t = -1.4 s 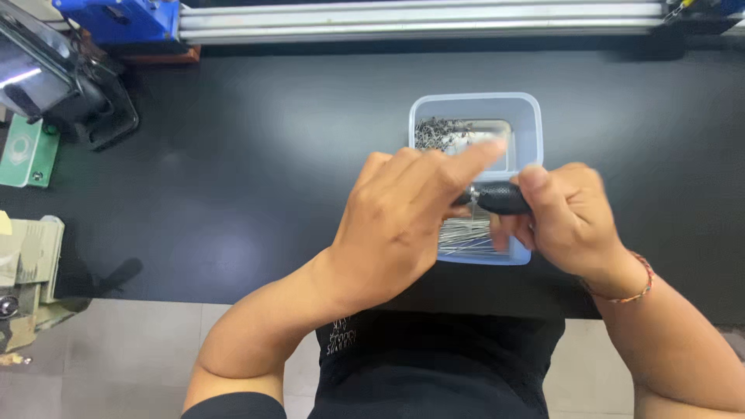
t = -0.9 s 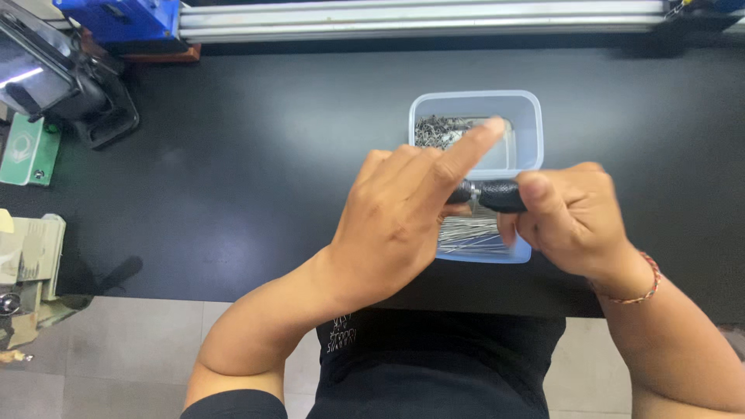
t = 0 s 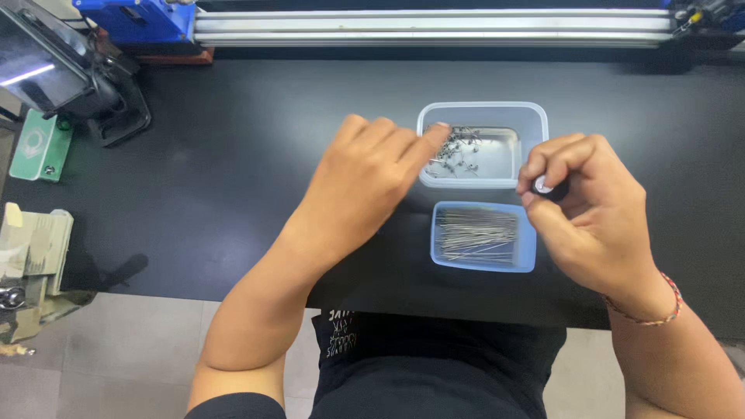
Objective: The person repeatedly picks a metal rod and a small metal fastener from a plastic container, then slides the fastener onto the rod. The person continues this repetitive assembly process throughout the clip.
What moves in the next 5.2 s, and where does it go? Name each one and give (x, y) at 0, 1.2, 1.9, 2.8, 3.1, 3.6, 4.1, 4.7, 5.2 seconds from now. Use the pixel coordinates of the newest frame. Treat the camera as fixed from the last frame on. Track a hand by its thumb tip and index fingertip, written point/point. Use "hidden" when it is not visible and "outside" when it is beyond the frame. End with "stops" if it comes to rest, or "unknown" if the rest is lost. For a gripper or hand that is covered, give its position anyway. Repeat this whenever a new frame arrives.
black-handled tool with metal pin: hidden (454, 227) (453, 194) (460, 210) (439, 195) (439, 197) (442, 200) (441, 197) (437, 193)
black oval winding handle: (551, 186) hidden (510, 198) (504, 209) (496, 205) (501, 205) (505, 210) (504, 208) (541, 197)
thin metal rod: hidden hidden (461, 194) (477, 207) (474, 227) (480, 214) (481, 218) hidden hidden
left hand: (404, 149)/(438, 130) (468, 250)/(475, 226) (450, 201)/(459, 183) (474, 209)/(473, 188) (434, 194)/(473, 185) (440, 191)/(478, 186) (438, 195)/(486, 190) (442, 196)/(481, 188) (437, 182)/(478, 133)
right hand: (537, 192)/(555, 189) (496, 209)/(480, 215) (510, 213)/(520, 166) (528, 188)/(502, 250) (518, 207)/(505, 171) (533, 191)/(498, 186) (533, 186)/(492, 197) (501, 238)/(504, 190) (520, 202)/(540, 197)

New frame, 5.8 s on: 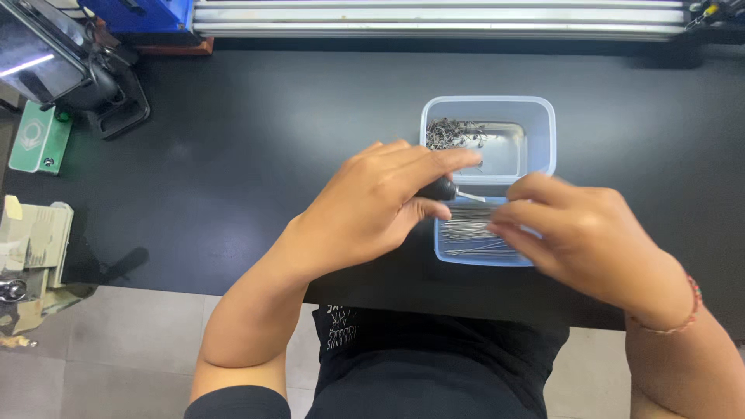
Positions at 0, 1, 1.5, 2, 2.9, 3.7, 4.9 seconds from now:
black-handled tool with metal pin: (436, 189) (457, 210) (456, 198) (458, 204) (449, 204) (442, 200) (452, 204)
black oval winding handle: hidden (559, 209) (516, 200) (498, 201) (516, 213) (512, 213) (523, 214)
thin metal rod: hidden hidden (466, 198) (473, 202) (484, 241) (480, 215) (479, 204)
left hand: (430, 200)/(473, 163) (462, 225)/(477, 202) (453, 197)/(468, 183) (451, 205)/(472, 187) (447, 197)/(497, 196) (454, 196)/(487, 190) (470, 225)/(487, 150)
right hand: (499, 224)/(501, 224) (540, 219)/(535, 204) (518, 224)/(525, 199) (521, 216)/(496, 220) (537, 173)/(534, 257) (503, 230)/(521, 194) (501, 216)/(487, 205)

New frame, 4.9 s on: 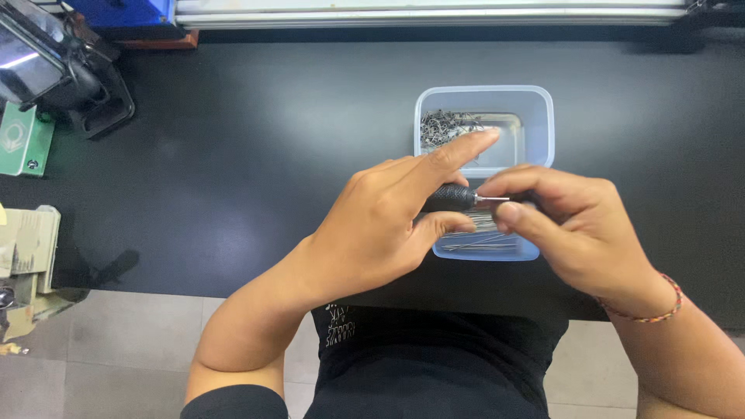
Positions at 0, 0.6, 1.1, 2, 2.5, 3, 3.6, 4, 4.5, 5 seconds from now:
black-handled tool with metal pin: (449, 198) (455, 197) (458, 196) (437, 177) (457, 230) (458, 229) (448, 189) (446, 185) (460, 200) (449, 192)
black oval winding handle: (523, 206) (537, 205) (569, 211) hidden hidden hidden (517, 190) (512, 187) (499, 197) (510, 199)
thin metal rod: (477, 198) (480, 192) (522, 208) hidden hidden hidden hidden hidden hidden hidden
thin metal rod: hidden hidden hidden hidden (529, 190) (509, 193) (461, 186) (458, 184) (473, 199) (484, 234)
left hand: (468, 219)/(485, 141) (468, 207)/(485, 151) (468, 200)/(485, 156) (453, 197)/(473, 139) (478, 257)/(487, 228) (480, 256)/(492, 232) (451, 198)/(466, 176) (447, 187)/(458, 171) (452, 197)/(472, 183) (451, 185)/(496, 178)
right hand: (500, 209)/(486, 198) (501, 204)/(502, 190) (512, 209)/(539, 200) (499, 219)/(513, 221) (505, 215)/(498, 218) (511, 216)/(490, 222) (523, 210)/(534, 167) (512, 214)/(524, 186) (530, 209)/(502, 200) (531, 158)/(515, 254)

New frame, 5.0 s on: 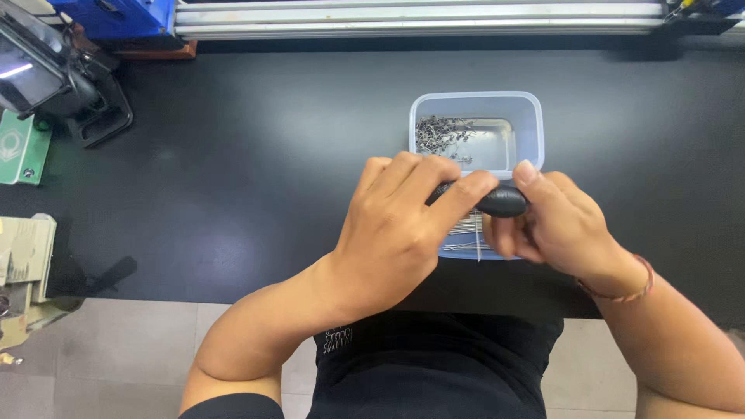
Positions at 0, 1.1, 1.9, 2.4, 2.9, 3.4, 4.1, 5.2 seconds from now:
black-handled tool with metal pin: (443, 193) (436, 190) (468, 200) (408, 138) (437, 184) (436, 186) (455, 226) (456, 198)
thin metal rod: (478, 234) (472, 210) (477, 201) hidden hidden hidden hidden hidden
thin metal rod: hidden hidden hidden hidden hidden hidden (490, 214) (465, 197)
left hand: (445, 186)/(488, 179) (432, 189)/(479, 180) (426, 175)/(489, 146) (386, 133)/(422, 99) (429, 193)/(469, 150) (439, 203)/(473, 152) (469, 246)/(477, 225) (451, 196)/(464, 182)
right hand: (521, 161)/(509, 254) (529, 182)/(502, 171) (487, 224)/(502, 185) (476, 220)/(485, 224) (519, 226)/(514, 239) (501, 227)/(508, 235) (505, 193)/(502, 209) (496, 216)/(502, 192)

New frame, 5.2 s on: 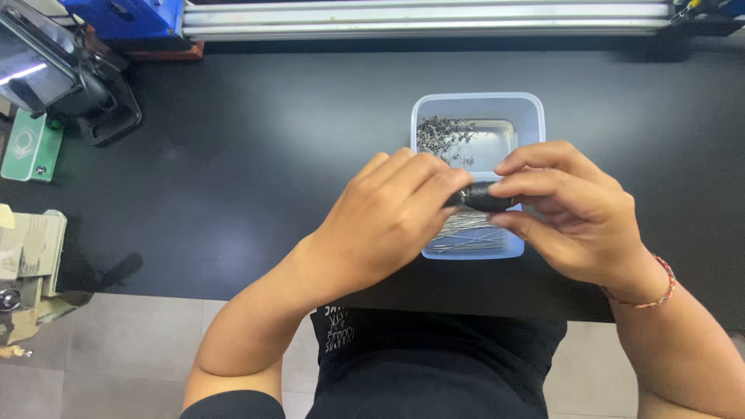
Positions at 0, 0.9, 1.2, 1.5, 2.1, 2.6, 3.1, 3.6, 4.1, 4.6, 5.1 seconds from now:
black-handled tool with metal pin: (453, 199) (437, 187) (448, 192) (457, 199) (454, 201) (458, 198) (402, 137) (419, 160) (447, 226) (451, 220) (445, 190)
black oval winding handle: (489, 197) (500, 197) (513, 202) (502, 199) (499, 202) (504, 200) hidden hidden hidden hidden (504, 191)
thin metal rod: (462, 198) (478, 206) (480, 219) (472, 198) (470, 202) (475, 198) hidden hidden hidden hidden hidden
thin metal rod: hidden hidden hidden hidden hidden hidden hidden hidden hidden (484, 217) (455, 190)
left hand: (448, 197)/(461, 183) (433, 190)/(474, 178) (431, 193)/(497, 185) (454, 189)/(479, 164) (475, 205)/(480, 145) (451, 183)/(481, 141) (401, 149)/(419, 90) (427, 175)/(446, 120) (469, 256)/(476, 222) (469, 241)/(487, 217) (436, 189)/(454, 177)
right hand: (493, 217)/(499, 193) (517, 225)/(534, 157) (530, 158)/(536, 243) (499, 216)/(514, 183) (514, 200)/(495, 224) (485, 215)/(502, 183) (460, 216)/(474, 216) (504, 217)/(504, 233) (501, 218)/(491, 223) (500, 209)/(487, 213) (507, 209)/(514, 167)

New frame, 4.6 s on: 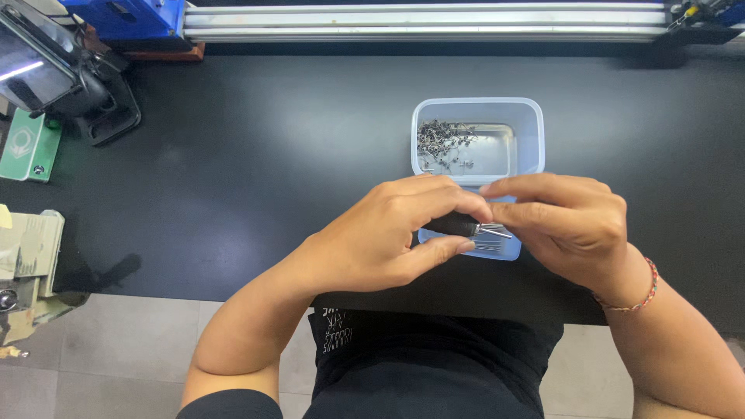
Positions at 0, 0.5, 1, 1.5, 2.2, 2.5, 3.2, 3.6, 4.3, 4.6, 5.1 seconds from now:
black-handled tool with metal pin: (451, 223) (444, 193) (452, 200) (460, 204) (430, 193) (462, 209) (435, 195) (459, 198) (441, 216) (431, 240) (435, 226)
black oval winding handle: hidden (503, 195) (489, 198) (499, 201) (489, 202) (504, 209) (498, 207) (504, 199) (525, 211) (534, 217) (552, 226)
thin metal rod: (483, 221) (455, 193) (465, 199) (469, 232) (462, 213) (473, 220) (470, 217) (474, 197) hidden hidden hidden
left hand: (468, 245)/(486, 221) (435, 192)/(454, 181) (446, 206)/(466, 181) (457, 196)/(480, 184) (427, 192)/(467, 187) (446, 198)/(491, 174) (430, 199)/(483, 186) (461, 190)/(488, 146) (419, 222)/(463, 206) (438, 259)/(449, 232) (445, 249)/(457, 222)
right hand: (499, 213)/(486, 216) (506, 212)/(513, 171) (511, 205)/(495, 197) (518, 171)/(516, 257) (515, 199)/(514, 158) (524, 174)/(524, 257) (530, 186)/(491, 198) (487, 216)/(505, 181) (502, 227)/(495, 241) (504, 221)/(497, 238) (513, 211)/(507, 216)

